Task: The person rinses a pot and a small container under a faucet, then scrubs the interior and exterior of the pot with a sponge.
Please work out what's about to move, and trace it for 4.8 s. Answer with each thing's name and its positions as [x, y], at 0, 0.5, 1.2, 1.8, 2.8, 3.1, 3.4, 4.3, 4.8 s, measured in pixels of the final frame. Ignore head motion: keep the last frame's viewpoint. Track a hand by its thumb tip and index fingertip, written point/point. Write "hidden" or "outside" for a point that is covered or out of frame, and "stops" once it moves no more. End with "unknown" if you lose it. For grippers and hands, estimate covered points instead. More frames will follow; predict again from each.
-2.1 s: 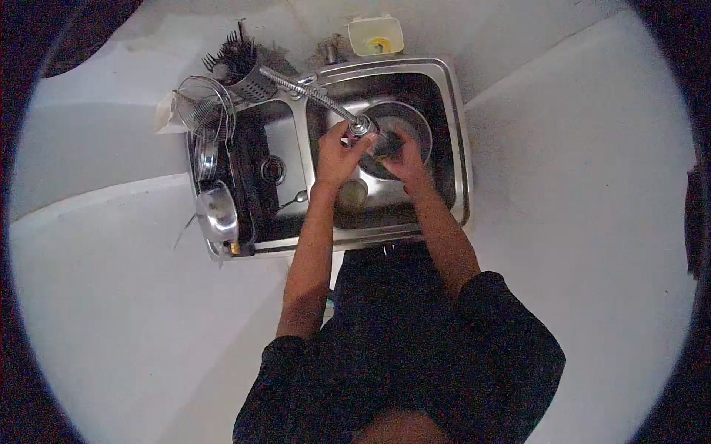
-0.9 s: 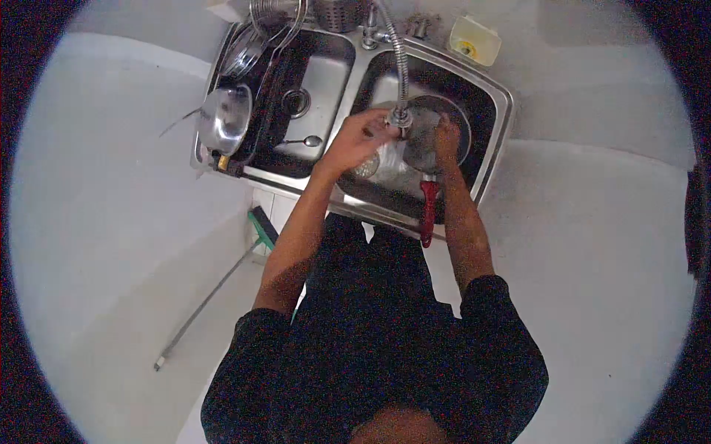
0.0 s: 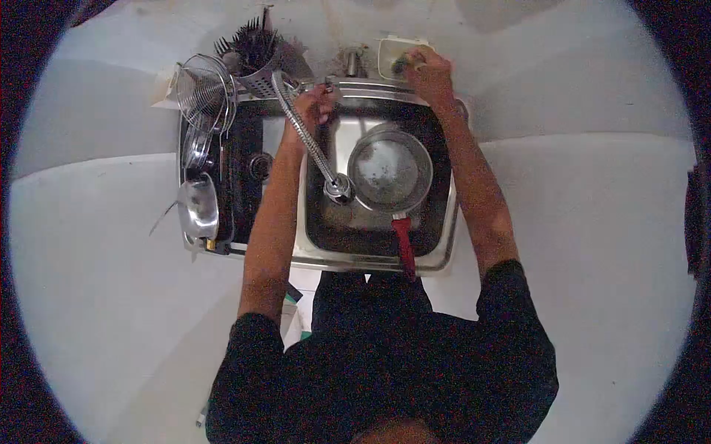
yellow and green sponge: [402, 64] [395, 70] [390, 66] [391, 62] [353, 207] [348, 206] [345, 208] [348, 204] [385, 175]
small cream plastic container: [400, 59] [400, 59] [400, 59] [411, 59] [372, 195] [365, 193] [361, 195] [368, 194] [405, 171]
left hand: [312, 91]/[327, 92] [321, 154]/[307, 139] [320, 155]/[304, 142] [321, 156]/[306, 142] [330, 79]/[332, 65] [327, 104]/[333, 93] [328, 117]/[335, 104] [325, 89]/[323, 82] [332, 178]/[332, 170]
right hand: [405, 61]/[409, 54] [395, 63]/[391, 56] [392, 63]/[388, 51] [417, 76]/[426, 80] [399, 202]/[400, 205] [389, 203]/[390, 207] [387, 204]/[387, 205] [397, 198]/[400, 196] [437, 178]/[437, 182]

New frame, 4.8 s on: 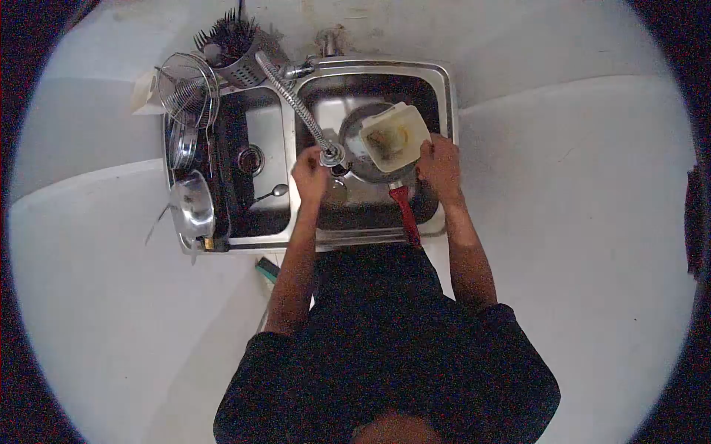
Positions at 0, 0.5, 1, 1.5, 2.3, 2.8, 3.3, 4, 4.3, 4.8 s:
steel saucepan with red handle: [369, 147] [369, 147] [369, 147] [382, 141] [384, 154] [390, 143] [388, 148] [390, 141] [391, 141] [383, 148]
yellow and green sponge: [378, 142] [380, 50] [373, 40] stops
small cream plastic container: [396, 137] [400, 44] [389, 34] stops
left hand: [323, 155]/[322, 148] [357, 184]/[351, 175] [396, 192]/[401, 194] [377, 179]/[373, 173] [363, 184]/[359, 180] [354, 183]/[355, 176] [342, 181]/[345, 178] [350, 160]/[350, 157] [352, 168]/[350, 166] [347, 171]/[352, 171]
right hand: [426, 140]/[426, 145] [420, 63]/[417, 67] [403, 51]/[404, 55] [395, 191]/[398, 196] [405, 201]/[405, 208] [407, 197]/[420, 189] [418, 206]/[422, 186] [431, 196]/[424, 178] [437, 190]/[437, 176] [419, 210]/[424, 193]

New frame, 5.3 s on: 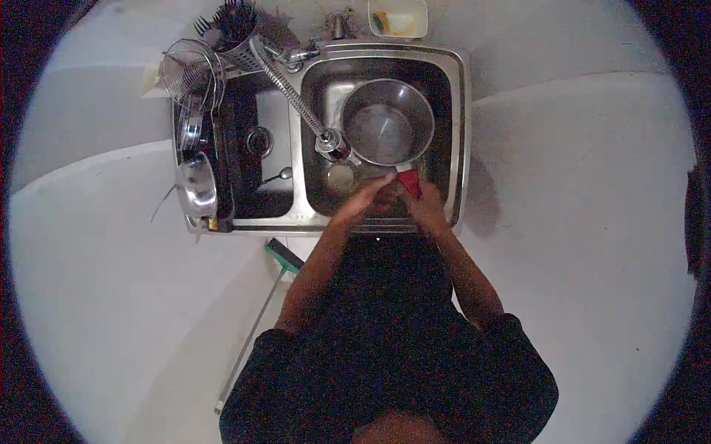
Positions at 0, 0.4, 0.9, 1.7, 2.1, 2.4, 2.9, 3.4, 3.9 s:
steel saucepan with red handle: [388, 123] [360, 120] [358, 126] [364, 125] [386, 119] [402, 130] [401, 137] [403, 143] [418, 149]
yellow and green sponge: [380, 22] [380, 22] [380, 20] [388, 15] [411, 90] [415, 102] [410, 122] [401, 113] hidden
left hand: [389, 175]/[400, 186] [381, 166]/[389, 172] [369, 174]/[368, 177] [375, 181]/[374, 182] [387, 181]/[380, 179] [393, 193]/[382, 190] [391, 204]/[381, 202] [389, 212]/[378, 203] [400, 217]/[387, 207]
right hand: [404, 189]/[411, 182] [388, 186]/[391, 176] [383, 21]/[386, 14] [388, 20]/[389, 11] [413, 80]/[399, 75] [401, 99]/[401, 93] [408, 122]/[399, 103] [398, 132]/[396, 114] [383, 122]/[387, 106]

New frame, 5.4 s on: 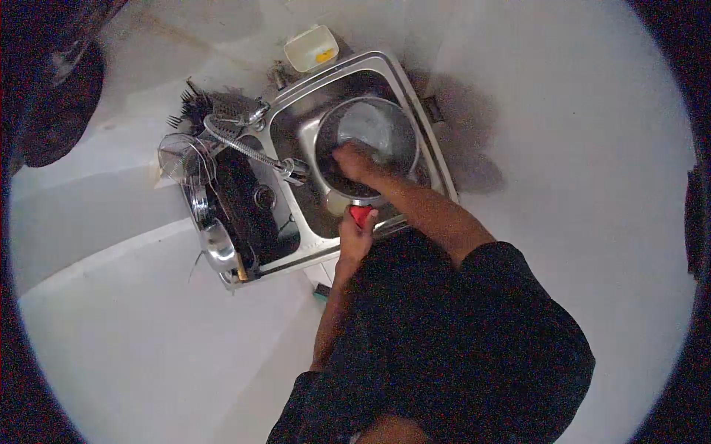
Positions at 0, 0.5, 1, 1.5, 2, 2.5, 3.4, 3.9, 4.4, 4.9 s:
steel saucepan with red handle: [367, 147] [372, 148] [372, 151] [375, 157] [361, 144] [353, 108] [245, 154] [187, 182] [168, 194] [221, 179]
left hand: [374, 213]/[364, 212] [378, 214]/[368, 214] [376, 216]/[359, 212] [375, 221]/[354, 215] [366, 211]/[349, 208] [364, 197]/[342, 191] [297, 252]/[278, 235] [257, 265]/[243, 246] [242, 270]/[229, 256] [271, 272]/[247, 254]
right hand: [343, 159]/[341, 157] [354, 157]/[352, 153] [350, 160]/[354, 131] [385, 150]/[379, 140] [336, 175]/[329, 167] [357, 127]/[354, 118] [225, 98]/[238, 94] [235, 207]/[236, 183] [227, 224]/[225, 206] [205, 230]/[208, 214]

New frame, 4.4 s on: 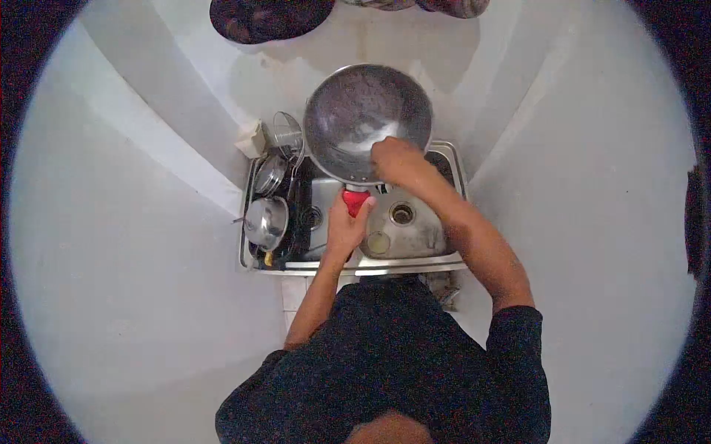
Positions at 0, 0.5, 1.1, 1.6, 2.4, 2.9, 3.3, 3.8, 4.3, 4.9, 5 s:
steel saucepan with red handle: [368, 123] [393, 144] [383, 136] [396, 153] [378, 115] [311, 118] [365, 129] [379, 149] [385, 158] [381, 163] [377, 156]
left hand: [373, 199]/[359, 190] [376, 220]/[355, 206] [345, 207]/[326, 193] [353, 222]/[336, 204] [297, 213]/[274, 176] [203, 148]/[223, 151] [223, 119]/[254, 133] [287, 111]/[301, 132] [303, 99]/[315, 126] [329, 74]/[325, 105] [316, 72]/[315, 104]
right hand: [381, 167]/[379, 160] [347, 168]/[346, 164] [360, 173]/[365, 174] [373, 204]/[372, 189] [348, 181]/[345, 164] [284, 173]/[284, 160] [352, 181]/[383, 170] [343, 201]/[350, 197] [366, 191]/[375, 182] [385, 186]/[386, 176] [371, 210]/[368, 202]

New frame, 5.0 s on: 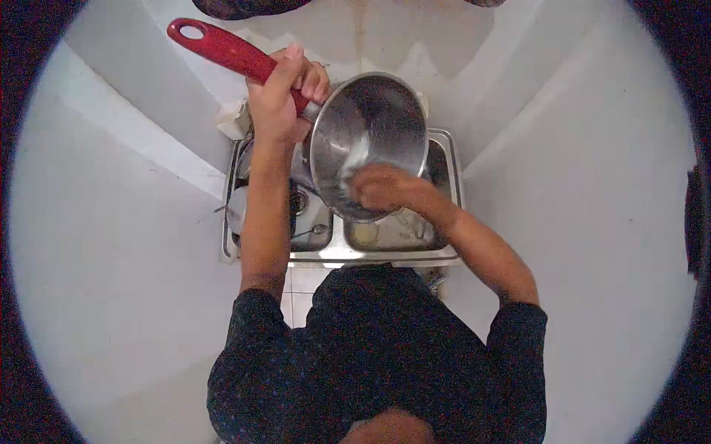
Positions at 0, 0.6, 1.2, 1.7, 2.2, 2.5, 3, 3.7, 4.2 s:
steel saucepan with red handle: [366, 145] [344, 142] [346, 141] [331, 142] [340, 127] [337, 117] [335, 112] [327, 119] [327, 125]
yellow and green sponge: hidden hidden hidden hidden hidden [326, 174] [304, 154] [260, 115] [385, 150]
left hand: [292, 47]/[292, 84] [207, 100]/[230, 122] [237, 69]/[252, 93] [240, 61]/[246, 95] [233, 65]/[244, 97] [226, 74]/[241, 101] [215, 94]/[231, 115] [206, 110]/[221, 127] [207, 105]/[223, 124]
right hand: [360, 199]/[357, 190] [346, 212]/[376, 207] [347, 228]/[375, 207] [363, 150]/[357, 130] [354, 174]/[355, 170] [334, 176]/[337, 176] [253, 117]/[268, 111] [223, 175]/[256, 120] [387, 174]/[380, 160]

